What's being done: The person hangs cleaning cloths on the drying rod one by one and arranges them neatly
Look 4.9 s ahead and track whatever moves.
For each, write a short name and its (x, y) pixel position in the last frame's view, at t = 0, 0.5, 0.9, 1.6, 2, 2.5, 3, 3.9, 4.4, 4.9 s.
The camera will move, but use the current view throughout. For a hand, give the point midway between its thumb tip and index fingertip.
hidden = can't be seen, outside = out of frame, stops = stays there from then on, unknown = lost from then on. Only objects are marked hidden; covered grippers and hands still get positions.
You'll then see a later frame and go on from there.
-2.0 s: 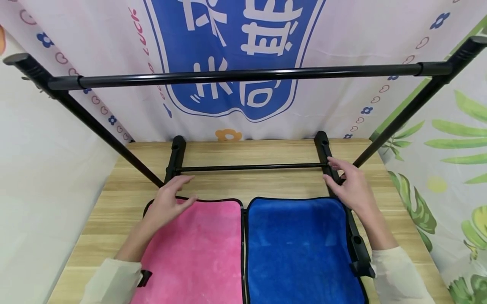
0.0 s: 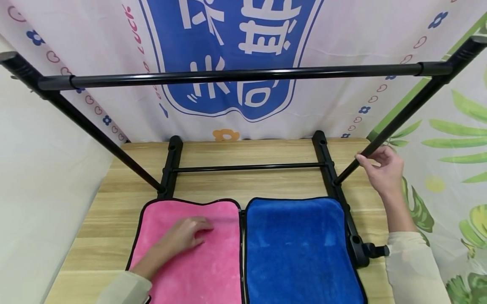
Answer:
pink cleaning cloth: (193, 254) (192, 254) (191, 254) (192, 252) (192, 251) (193, 246) (194, 237) (199, 225) (200, 216) (201, 210)
left hand: (203, 232) (200, 232) (202, 232) (200, 232) (200, 230) (198, 217) (196, 209) (197, 199) (192, 194) (189, 188)

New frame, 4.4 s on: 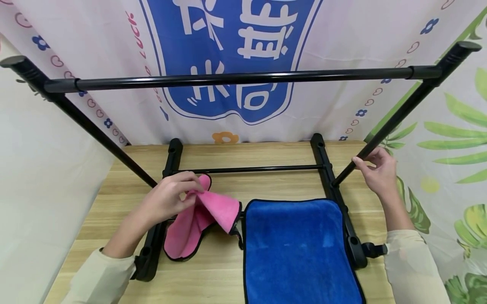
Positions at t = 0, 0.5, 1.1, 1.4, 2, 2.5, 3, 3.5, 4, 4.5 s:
pink cleaning cloth: (199, 215) (201, 209) (202, 200) (200, 195) (192, 185) (186, 177) (184, 173) (179, 166) (171, 157) (168, 146)
left hand: (192, 194) (189, 189) (182, 179) (177, 174) (167, 159) (157, 143) (151, 136) (145, 126) (134, 111) (128, 96)

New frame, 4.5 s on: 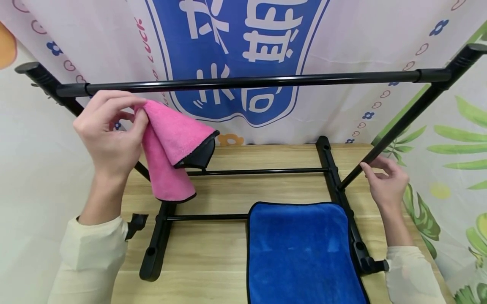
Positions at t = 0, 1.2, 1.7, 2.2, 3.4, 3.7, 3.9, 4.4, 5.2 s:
pink cleaning cloth: (174, 149) (165, 140) (164, 139) (164, 139) (168, 142) (173, 149) (178, 149) (187, 152) (188, 156)
left hand: (135, 100) (121, 85) (121, 83) (120, 82) (125, 90) (139, 102) (150, 109) (163, 114) (166, 119)
right hand: (359, 161) (331, 166) (302, 163) (267, 155) (203, 122) (198, 118) (196, 117) (194, 117) (188, 113)

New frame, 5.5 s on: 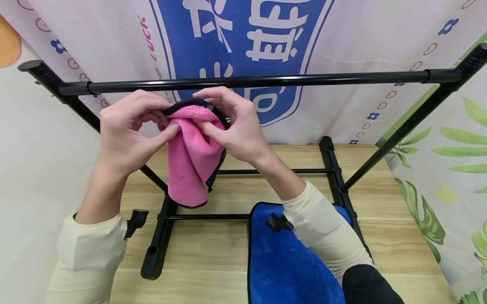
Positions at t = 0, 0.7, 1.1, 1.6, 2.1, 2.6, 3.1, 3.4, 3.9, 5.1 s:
pink cleaning cloth: (194, 152) (205, 159) (211, 159) (210, 147) (211, 150) (201, 142) (200, 147) (194, 144) (189, 143) (180, 124)
left hand: (171, 119) (173, 120) (174, 137) (162, 129) (148, 134) (132, 120) (122, 112) (115, 103) (98, 100) (85, 64)
right hand: (192, 110) (196, 110) (199, 109) (215, 110) (231, 107) (239, 109) (250, 110) (256, 108) (258, 104) (252, 75)

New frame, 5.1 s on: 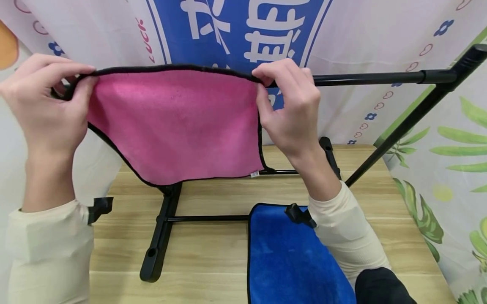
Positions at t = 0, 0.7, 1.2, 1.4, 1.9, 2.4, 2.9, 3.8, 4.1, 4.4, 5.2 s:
pink cleaning cloth: (179, 125) (178, 120) (178, 118) (178, 119) (176, 123) (175, 116) (179, 112) (177, 117) (178, 118) (179, 119) (179, 111)
left hand: (83, 66) (89, 61) (86, 61) (85, 63) (86, 80) (86, 57) (93, 59) (83, 82) (82, 77) (81, 72) (82, 58)
right hand: (250, 76) (249, 68) (246, 81) (247, 81) (248, 79) (253, 68) (255, 58) (252, 80) (252, 76) (254, 73) (256, 58)

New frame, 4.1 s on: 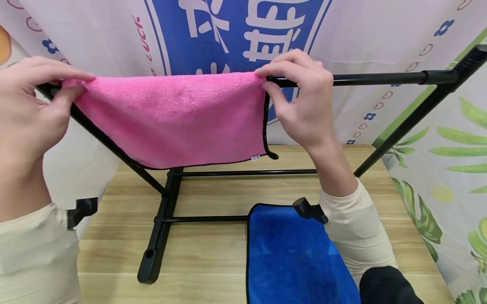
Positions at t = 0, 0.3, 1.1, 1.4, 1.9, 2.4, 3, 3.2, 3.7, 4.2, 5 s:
pink cleaning cloth: (177, 118) (177, 120) (177, 111) (178, 115) (177, 116) (174, 116) (173, 118) (172, 119) (164, 119) (168, 115) (156, 117)
left hand: (77, 76) (76, 71) (77, 56) (80, 60) (72, 76) (59, 86) (63, 96) (61, 96) (44, 76) (58, 102) (38, 80)
right hand: (252, 76) (254, 72) (256, 58) (258, 62) (264, 77) (261, 94) (260, 92) (260, 92) (260, 83) (258, 103) (247, 91)

